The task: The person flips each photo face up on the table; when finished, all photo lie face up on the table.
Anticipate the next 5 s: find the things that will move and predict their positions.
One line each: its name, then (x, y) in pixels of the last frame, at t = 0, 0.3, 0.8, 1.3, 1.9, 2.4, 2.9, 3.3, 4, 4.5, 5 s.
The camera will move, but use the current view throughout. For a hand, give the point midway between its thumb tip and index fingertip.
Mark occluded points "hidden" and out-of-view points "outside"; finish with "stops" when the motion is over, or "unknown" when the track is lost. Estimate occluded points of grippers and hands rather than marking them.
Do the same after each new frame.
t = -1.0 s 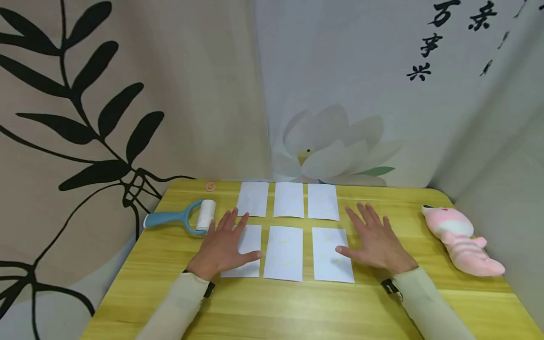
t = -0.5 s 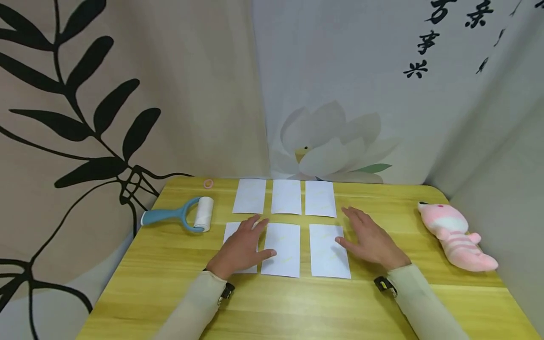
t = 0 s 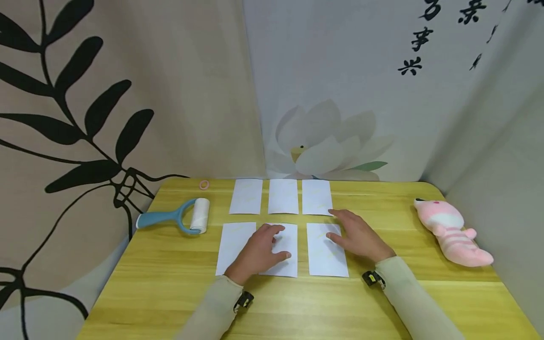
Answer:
family photo: (327, 249) (327, 249) (327, 249) (328, 250) (328, 251) (331, 249) (326, 246) (323, 241) (325, 237) (330, 236) (329, 239)
left hand: (282, 241) (297, 248) (312, 263) (311, 260) (310, 256) (311, 248) (309, 240) (307, 233) (320, 231) (321, 231) (310, 236)
right hand: (323, 223) (321, 222) (319, 224) (319, 226) (322, 226) (322, 223) (321, 225) (313, 234) (314, 227) (325, 223) (328, 226)

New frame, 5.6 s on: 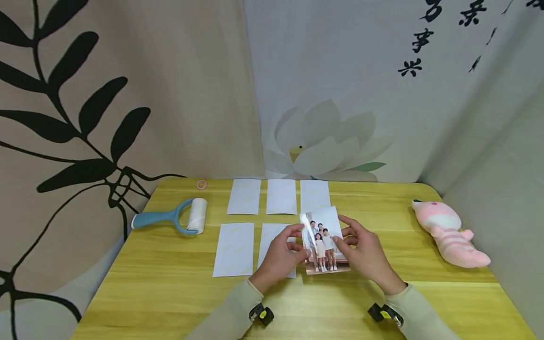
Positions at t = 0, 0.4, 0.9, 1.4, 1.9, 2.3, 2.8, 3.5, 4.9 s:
left hand: (303, 238) (298, 237) (300, 238) (301, 237) (298, 238) (286, 236) (268, 244) (265, 258) (266, 242)
right hand: (330, 228) (330, 232) (330, 236) (330, 239) (331, 236) (318, 234) (298, 227) (276, 224) (276, 221)

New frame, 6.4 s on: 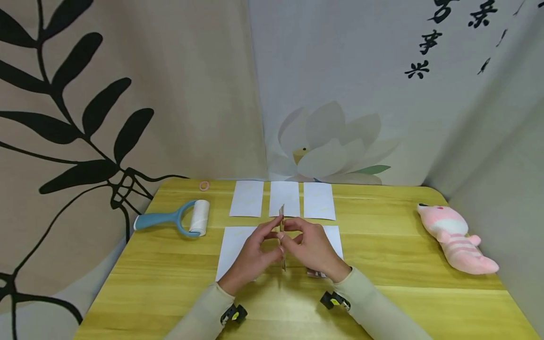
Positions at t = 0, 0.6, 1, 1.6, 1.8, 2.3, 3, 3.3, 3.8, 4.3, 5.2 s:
left hand: (279, 230) (278, 229) (269, 231) (265, 234) (263, 235) (262, 237) (266, 236) (265, 236) (255, 236) (231, 240) (222, 260)
right hand: (274, 229) (283, 226) (285, 226) (286, 228) (287, 229) (291, 236) (290, 237) (291, 238) (284, 239) (263, 237) (233, 227)

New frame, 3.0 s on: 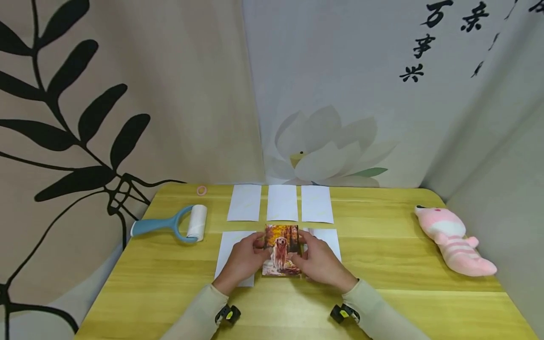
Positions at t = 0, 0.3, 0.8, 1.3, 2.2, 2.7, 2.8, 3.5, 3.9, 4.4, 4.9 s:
family photo: (234, 254) (234, 254) (234, 254) (234, 254) (234, 258) (234, 258) (234, 258) (230, 254) (229, 243) (232, 241) (241, 237)
left hand: (264, 240) (263, 240) (253, 241) (228, 244) (220, 265) (218, 265) (218, 265) (217, 250) (216, 236) (227, 232) (245, 235)
right hand: (288, 241) (288, 241) (282, 243) (261, 241) (231, 232) (230, 234) (231, 233) (232, 228) (233, 230) (231, 229) (240, 226)

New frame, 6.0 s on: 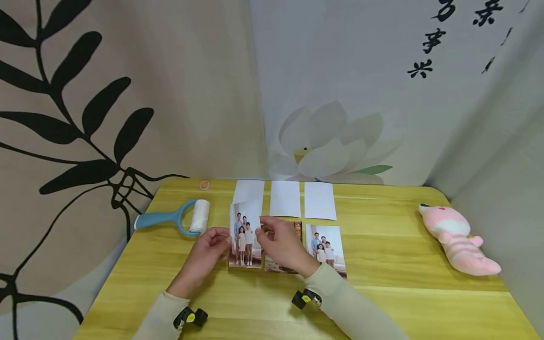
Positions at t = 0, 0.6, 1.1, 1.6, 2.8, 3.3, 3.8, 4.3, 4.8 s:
family photo: (246, 234) (239, 238) (237, 244) stops
left hand: (226, 235) (218, 237) (217, 240) (217, 240) (225, 233) (244, 225) (277, 222) (295, 216) (301, 216)
right hand: (252, 224) (252, 227) (249, 239) (248, 238) (253, 239) (272, 231) (299, 217) (309, 211) (317, 211)

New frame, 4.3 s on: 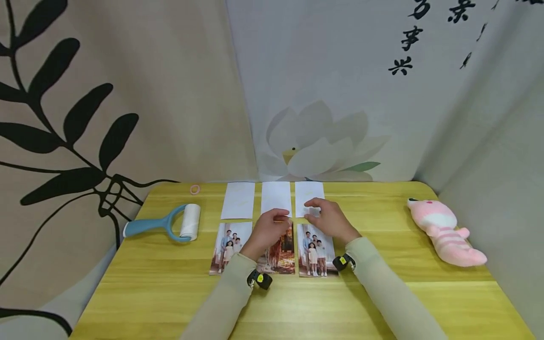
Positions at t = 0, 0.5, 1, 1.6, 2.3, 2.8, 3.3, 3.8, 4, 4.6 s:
left hand: (285, 217) (291, 216) (294, 212) (297, 204) (297, 198) (309, 200) (316, 209) (289, 201) stops
right hand: (299, 210) (307, 210) (309, 207) (308, 206) (307, 195) (309, 188) (318, 195) (321, 198) stops

